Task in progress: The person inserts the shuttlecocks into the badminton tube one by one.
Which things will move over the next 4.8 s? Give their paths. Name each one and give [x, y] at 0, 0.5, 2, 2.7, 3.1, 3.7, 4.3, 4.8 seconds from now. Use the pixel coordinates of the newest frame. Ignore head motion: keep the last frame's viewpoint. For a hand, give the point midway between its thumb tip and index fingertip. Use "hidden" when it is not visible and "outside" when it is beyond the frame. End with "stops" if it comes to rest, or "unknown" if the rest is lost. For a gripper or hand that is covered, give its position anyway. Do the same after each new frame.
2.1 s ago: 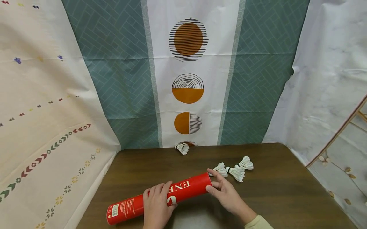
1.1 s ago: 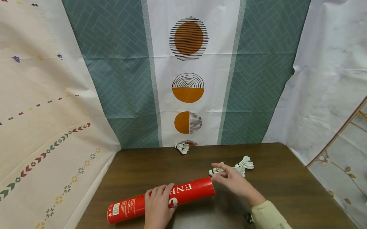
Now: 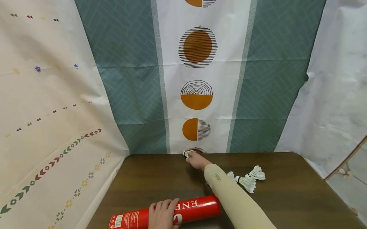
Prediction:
red badminton tube: [165, 215] [167, 214] [175, 209] [174, 210] [174, 211] [170, 210] [175, 212] [181, 213]
white feather shuttlecock: [231, 176] [231, 176] [231, 176] [231, 176] [231, 176] [235, 188] [237, 205] [240, 205]
left hand: [177, 215] [180, 213] [188, 209] [187, 210] [187, 211] [183, 210] [188, 212] [193, 213]
right hand: [185, 156] [188, 160] [226, 201] [232, 185] [234, 176] [245, 182] [232, 195] [231, 201]

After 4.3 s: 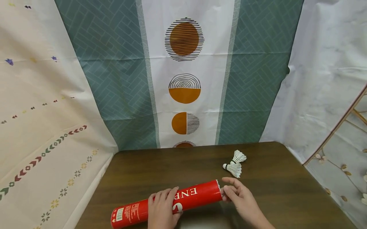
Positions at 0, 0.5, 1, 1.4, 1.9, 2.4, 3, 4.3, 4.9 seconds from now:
white feather shuttlecock: [233, 169] [233, 169] [233, 169] [233, 169] [233, 169] [233, 169] [231, 169] [230, 187] [225, 188]
right hand: [220, 185] [220, 190] [216, 189] [212, 191] [219, 190] [242, 171] [232, 166] [230, 191] [223, 193]

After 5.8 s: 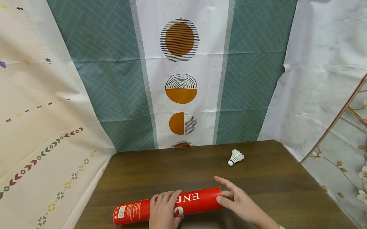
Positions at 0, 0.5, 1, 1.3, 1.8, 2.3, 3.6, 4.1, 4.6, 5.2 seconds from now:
red badminton tube: [168, 205] [169, 207] [169, 207] [169, 207] [170, 207] [168, 207] [175, 205] [176, 206] [164, 191] [160, 177]
white feather shuttlecock: [236, 157] [236, 157] [233, 159] [236, 163] [236, 168] [231, 182] hidden hidden hidden hidden
left hand: [181, 206] [181, 207] [181, 207] [180, 207] [182, 207] [181, 207] [175, 208] [173, 209] [165, 193] [161, 179]
right hand: [215, 187] [240, 152] [238, 155] [240, 159] [241, 164] [237, 176] [222, 189] [218, 191] [235, 181] [245, 177]

